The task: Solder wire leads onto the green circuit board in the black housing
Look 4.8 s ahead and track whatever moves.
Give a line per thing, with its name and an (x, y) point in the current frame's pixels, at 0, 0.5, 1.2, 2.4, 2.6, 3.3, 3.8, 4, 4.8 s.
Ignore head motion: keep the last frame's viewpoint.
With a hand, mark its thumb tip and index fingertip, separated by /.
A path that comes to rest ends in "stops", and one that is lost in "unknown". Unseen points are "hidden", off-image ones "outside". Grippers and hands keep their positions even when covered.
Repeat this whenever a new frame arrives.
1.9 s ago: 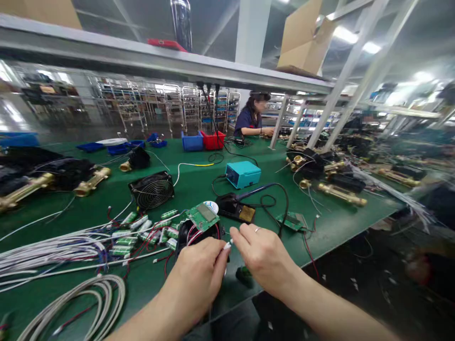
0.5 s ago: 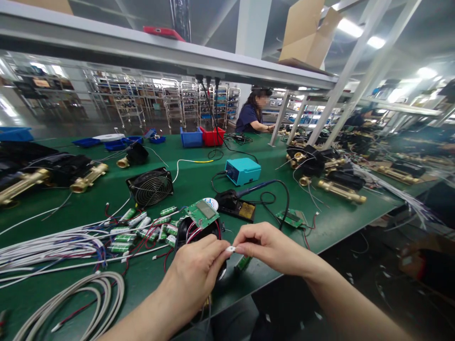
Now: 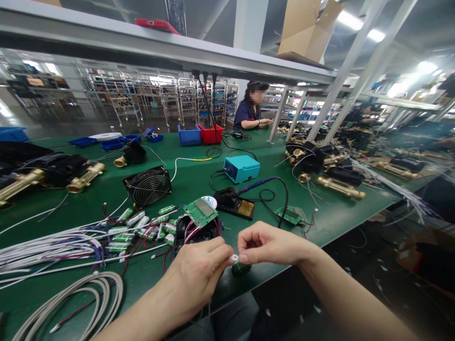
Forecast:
left hand: (232, 253)/(230, 268) (229, 255)/(230, 266) (226, 255)/(229, 268) (229, 257)/(230, 272) (230, 257)/(229, 272) (225, 259)/(227, 272) (220, 259)/(225, 277) (220, 260)/(226, 276) (234, 256)/(238, 251)
right hand: (235, 266)/(246, 262) (232, 260)/(245, 259) (233, 257)/(244, 261) (236, 259)/(242, 261) (237, 259)/(243, 261) (233, 263)/(244, 264) (233, 262)/(242, 265) (231, 262)/(240, 265) (237, 253)/(245, 259)

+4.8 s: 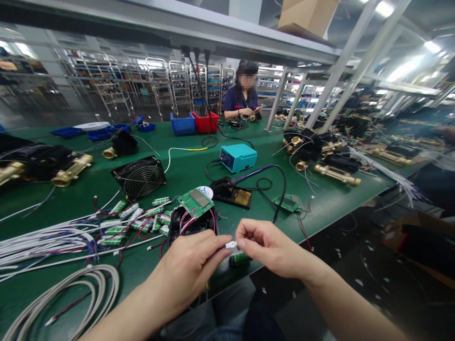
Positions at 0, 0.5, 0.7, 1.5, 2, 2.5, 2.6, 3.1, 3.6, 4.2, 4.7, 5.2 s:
green battery with red lead and white plug: (240, 260) hidden hidden hidden hidden (248, 279) (263, 271) (240, 255) (237, 272) (237, 274) (239, 274) hidden
left hand: (230, 247)/(235, 241) (218, 250)/(228, 256) (216, 251)/(226, 260) (222, 252)/(228, 255) (217, 251)/(221, 271) (222, 242)/(220, 259) (212, 235)/(209, 253) (215, 233)/(210, 256) (210, 231)/(206, 254) (215, 241)/(210, 246) (219, 239)/(227, 245) (217, 241)/(221, 254)
right hand: (234, 243)/(242, 249) (228, 252)/(237, 263) (229, 253)/(241, 264) (232, 251)/(241, 264) (237, 258)/(245, 264) (248, 233)/(263, 242) (281, 212)/(297, 226) (222, 232)/(220, 234) (216, 237)/(210, 234) (226, 231)/(217, 242) (221, 245)/(224, 254) (222, 251)/(230, 263)

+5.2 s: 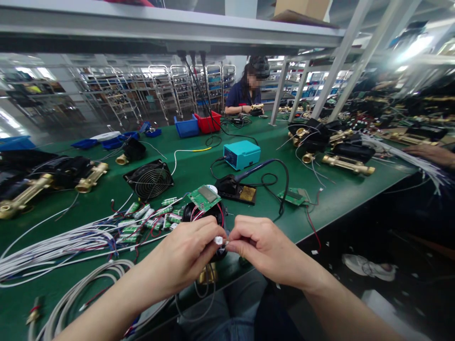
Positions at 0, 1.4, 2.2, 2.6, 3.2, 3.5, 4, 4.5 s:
right hand: (224, 244)/(232, 255) (226, 241)/(224, 253) (228, 239)/(228, 253) (229, 247)/(230, 256) (226, 244)/(229, 260) (226, 243)/(232, 260) (229, 238)/(228, 249) (232, 231)/(228, 237)

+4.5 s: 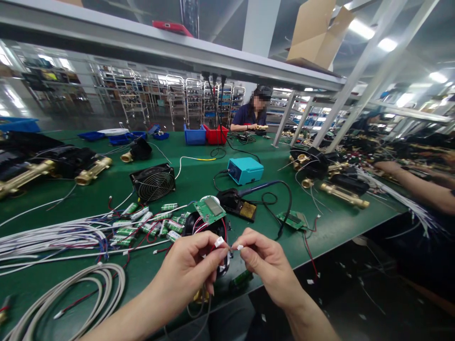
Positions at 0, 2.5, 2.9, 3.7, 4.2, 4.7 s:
green battery with red lead and white plug: (241, 280) (199, 192) stops
green battery with red lead and white plug: hidden (159, 174) (184, 216) (215, 269) (213, 270) (250, 236)
left hand: (232, 249)/(224, 258) (199, 237)/(207, 238) (195, 239)/(202, 238) (196, 244)/(203, 246) (197, 242)/(204, 246) (207, 248)/(211, 246)
right hand: (239, 247)/(232, 253) (158, 46)/(173, 83) (208, 225)/(221, 243) (202, 237)/(214, 252) (203, 238)/(214, 253) (251, 218)/(245, 222)

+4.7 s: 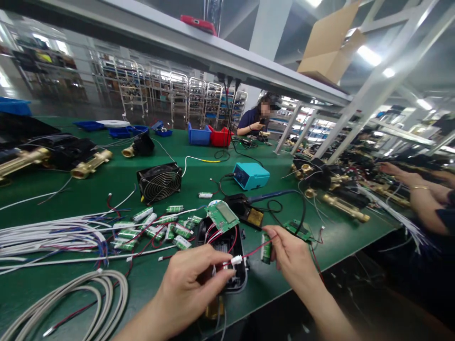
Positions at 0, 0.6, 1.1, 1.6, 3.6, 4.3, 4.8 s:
green battery with red lead and white plug: (266, 248) (266, 264) (267, 286) (291, 245) hidden hidden hidden
black meter housing with brass pipe: (222, 254) (222, 254) (222, 254) (222, 254) (222, 254) (246, 268) (250, 286)
green circuit board with LCD: (223, 216) (223, 216) (223, 216) (223, 216) (219, 215) (242, 225) (235, 233)
coiled grey cable: (73, 307) (73, 307) (73, 307) (73, 307) (73, 307) (73, 307) (65, 328)
left hand: (229, 261)/(233, 259) (262, 265)/(274, 245) (261, 259)/(269, 271) (216, 317)/outside (222, 233)/(210, 192) (209, 251)/(208, 213) unknown
right hand: (269, 229)/(259, 231) (276, 266)/(270, 242) (280, 276)/(274, 266) (303, 239)/(299, 231) (218, 232)/(219, 230) (250, 265)/(241, 250) (259, 259)/(249, 246)

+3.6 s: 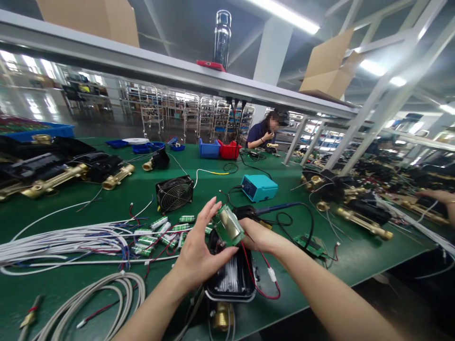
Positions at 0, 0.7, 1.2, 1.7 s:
black meter housing with brass pipe: (230, 271) (257, 276) (263, 294) (254, 297)
green circuit board with LCD: (228, 225) (252, 237) (245, 244) (242, 247)
coiled grey cable: (98, 307) (98, 307) (90, 329) outside
left hand: (231, 243)/(220, 204) (219, 258)/(218, 222) unknown
right hand: (227, 242)/(228, 240) (258, 276)/(249, 261) (267, 271)/(257, 257) (260, 269)/(251, 254)

